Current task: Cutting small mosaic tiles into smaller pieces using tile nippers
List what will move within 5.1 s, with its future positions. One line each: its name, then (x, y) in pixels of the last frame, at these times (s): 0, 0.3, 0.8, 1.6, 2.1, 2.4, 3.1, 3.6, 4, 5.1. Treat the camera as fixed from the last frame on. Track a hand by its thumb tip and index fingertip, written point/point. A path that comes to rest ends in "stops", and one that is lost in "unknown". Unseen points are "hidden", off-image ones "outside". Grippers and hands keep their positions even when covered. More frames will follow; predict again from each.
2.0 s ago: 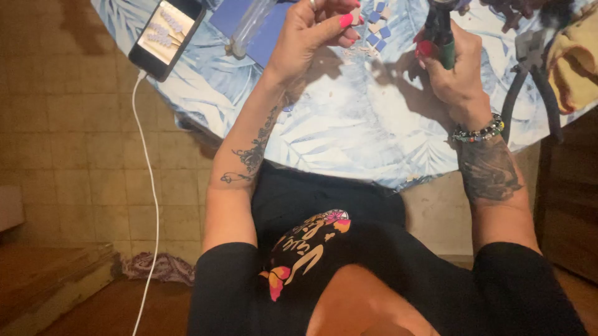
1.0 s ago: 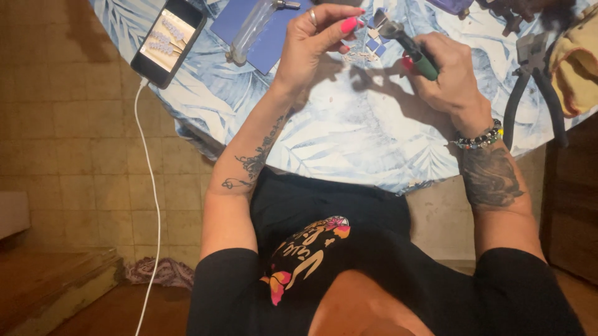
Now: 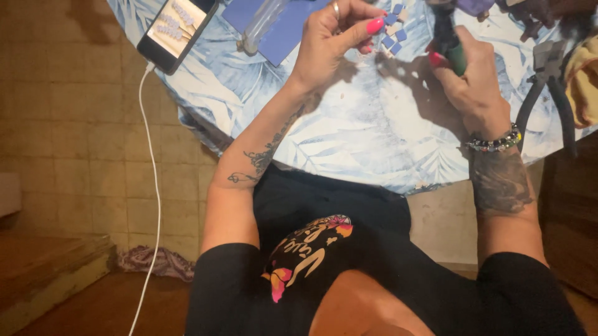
green-handled tile nippers: (446, 35) (423, 47) (420, 49) (420, 54) stops
small blue mosaic tile: (384, 21) (387, 17) (387, 16) (390, 28) stops
left hand: (376, 25)/(382, 18) (378, 25)/(383, 18) (376, 21)/(382, 18) (386, 25)/(388, 24) (381, 27)/(368, 51) (383, 26)/(357, 55) (382, 33)/(361, 65) (382, 34)/(359, 61) (387, 27)/(366, 57) (382, 31)/(356, 61)
right hand: (434, 58)/(434, 55) (439, 74)/(430, 54) (436, 76)/(427, 51) (439, 76)/(428, 59) (436, 78)/(425, 57) (437, 81)/(426, 55) stops

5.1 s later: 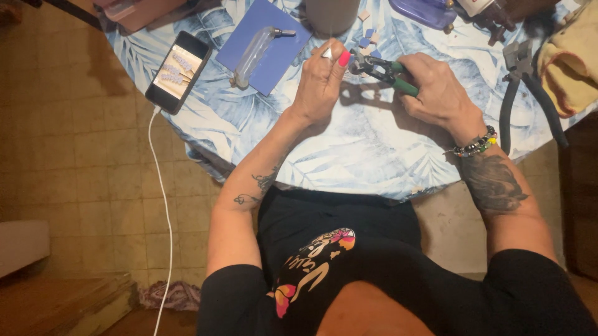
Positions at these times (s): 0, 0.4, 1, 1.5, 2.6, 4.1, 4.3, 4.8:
green-handled tile nippers: (388, 72) (388, 74) (389, 75) (386, 81) (383, 88) (390, 77) (391, 77) (384, 81)
small blue mosaic tile: (351, 56) (351, 57) (353, 63) (351, 72) (349, 82) (354, 64) (354, 63) (351, 72)
left hand: (344, 56)/(328, 83) (345, 55)/(331, 78) (347, 62)/(332, 78) (347, 70)/(333, 83) (347, 80)/(320, 89) (349, 61)/(333, 81) (348, 60)/(335, 81) (347, 68)/(329, 82)
right hand: (410, 95)/(399, 70) (413, 90)/(402, 76) (408, 87)/(398, 68) (408, 91)/(396, 70) (406, 97)/(395, 83) (414, 92)/(411, 79) (413, 91)/(410, 81) (407, 92)/(397, 68)

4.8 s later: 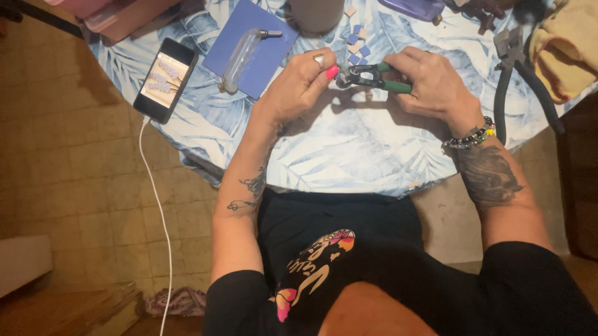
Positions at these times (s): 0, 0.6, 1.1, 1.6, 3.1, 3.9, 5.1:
small blue mosaic tile: (340, 71) (346, 60) (346, 63) (339, 65) (340, 61) (346, 62) (346, 66)
left hand: (335, 67)/(318, 82) (339, 58)/(331, 75) (341, 59)/(330, 80) (333, 61)/(320, 79) (333, 57)/(320, 76) (340, 55)/(326, 81) (339, 62)/(330, 80)
right hand: (399, 87)/(388, 63) (405, 84)/(395, 62) (405, 85)/(397, 63) (402, 84)/(391, 63) (401, 85)/(391, 59) (408, 88)/(397, 71) (403, 91)/(392, 64)

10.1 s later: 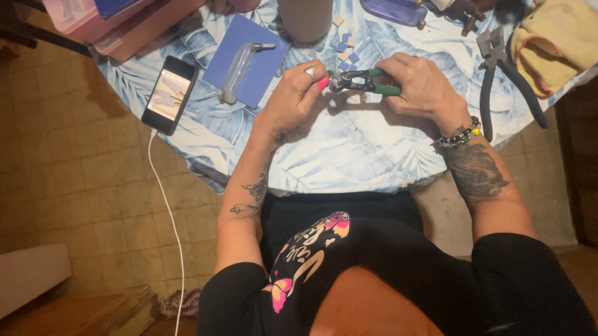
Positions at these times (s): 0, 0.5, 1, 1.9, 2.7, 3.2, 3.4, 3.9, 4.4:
right hand: (390, 91)/(379, 71) (389, 92)/(378, 73) (394, 90)/(396, 83) (391, 91)/(379, 66) (392, 91)/(383, 74) (389, 88)/(381, 70) (390, 89)/(384, 74) stops

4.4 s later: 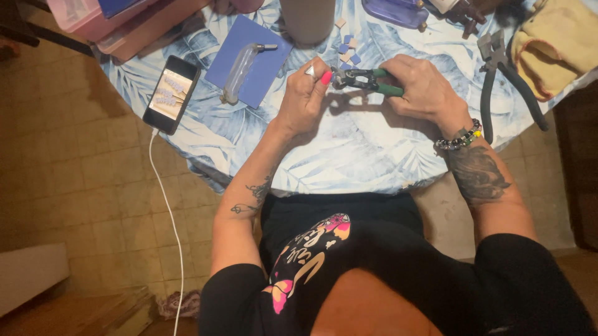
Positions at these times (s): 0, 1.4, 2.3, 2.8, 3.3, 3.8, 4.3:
green-handled tile nippers: (371, 80) (374, 82) (369, 85) (368, 88) (367, 87) (371, 71) (387, 64)
small blue mosaic tile: (333, 75) (334, 79) (331, 87) (332, 89) (331, 89) (337, 88) (347, 81)
left hand: (327, 73)/(318, 91) (328, 80)/(328, 89) (325, 84)/(318, 96) (326, 87)/(317, 99) (325, 87)/(318, 98) (332, 87)/(332, 102) (342, 77)/(354, 91)
right hand: (393, 91)/(386, 79) (391, 90)/(395, 80) (394, 95)/(379, 75) (393, 98)/(380, 78) (391, 96)/(379, 77) (386, 80)/(382, 81) (351, 89)/(359, 71)

